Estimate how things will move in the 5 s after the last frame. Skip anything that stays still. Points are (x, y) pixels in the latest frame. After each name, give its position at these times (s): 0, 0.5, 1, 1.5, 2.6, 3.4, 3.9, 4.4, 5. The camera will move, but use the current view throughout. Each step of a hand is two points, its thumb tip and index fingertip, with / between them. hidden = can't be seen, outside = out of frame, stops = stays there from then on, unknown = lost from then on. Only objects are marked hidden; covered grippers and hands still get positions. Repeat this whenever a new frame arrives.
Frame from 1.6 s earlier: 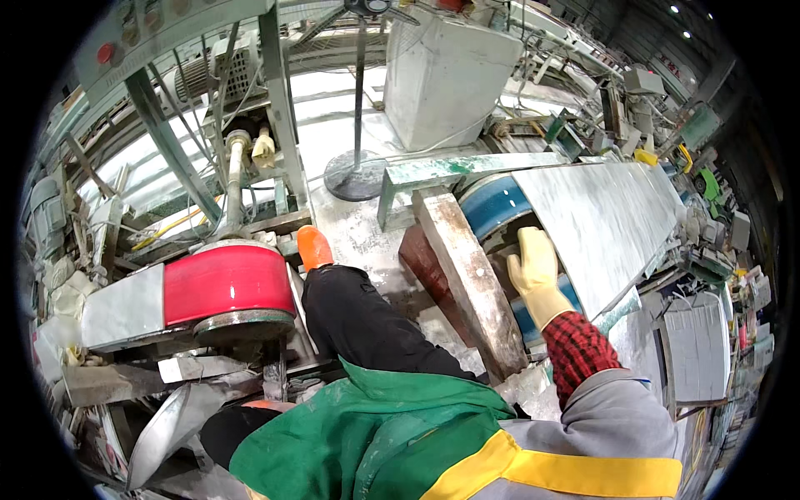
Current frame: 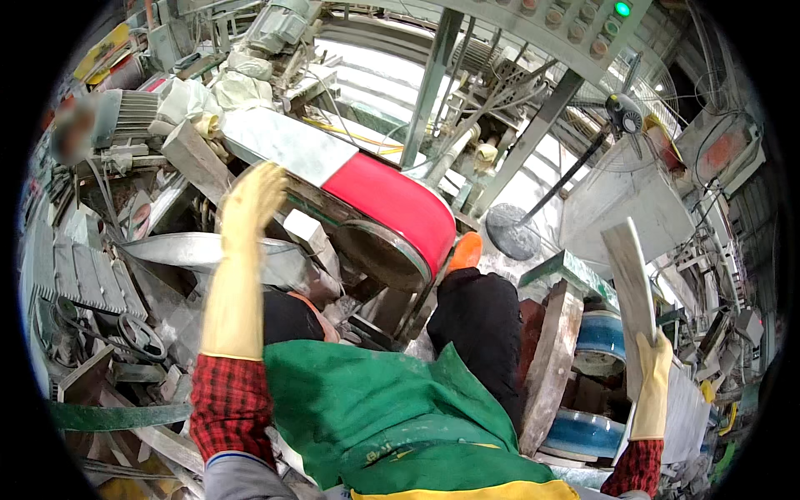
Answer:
long white marble tile: (631, 294) (425, 168) (374, 186) (413, 200) (396, 207) (376, 182) stops
left hand: (271, 177)/(283, 166) (386, 164)/(397, 164) (330, 174)/(349, 172) (378, 188)/(395, 187) (290, 224)/(311, 231) (287, 191)/(308, 193) (251, 194)/(267, 196) (247, 204)/(261, 210) (234, 211)/(245, 218)
right hand: (642, 340)/(647, 333) (455, 199)/(449, 184) (493, 205)/(479, 209) (521, 226)/(511, 230) (486, 237)/(475, 239) (501, 211)/(514, 199) (479, 217)/(487, 208) (477, 216)/(484, 207) (476, 217)/(480, 208)

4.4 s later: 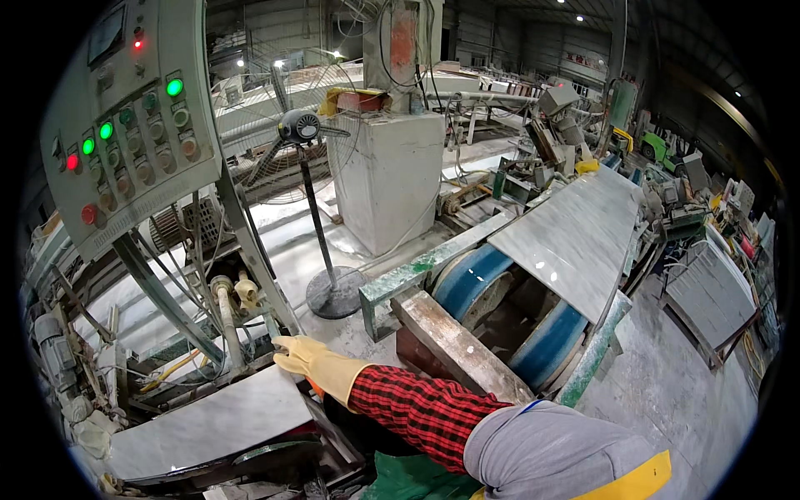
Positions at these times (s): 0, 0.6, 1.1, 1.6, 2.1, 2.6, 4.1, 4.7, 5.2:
long white marble tile: (212, 426) (212, 426) (212, 426) (212, 426) (212, 426) (212, 426) (184, 416) (178, 425) hidden
left hand: outside outside outside outside/(183, 499) (164, 498)/(165, 485) (281, 410)/(250, 385) (265, 434)/(227, 416) (262, 441)/(221, 423) (285, 329)/(271, 305)
right hand: (279, 356)/(277, 341) (281, 356)/(277, 342) (284, 351)/(282, 337) (419, 306)/(417, 297) (501, 346)/(500, 330) (451, 325)/(449, 307) (418, 335)/(409, 322) (415, 333)/(408, 322) (411, 328)/(405, 311)

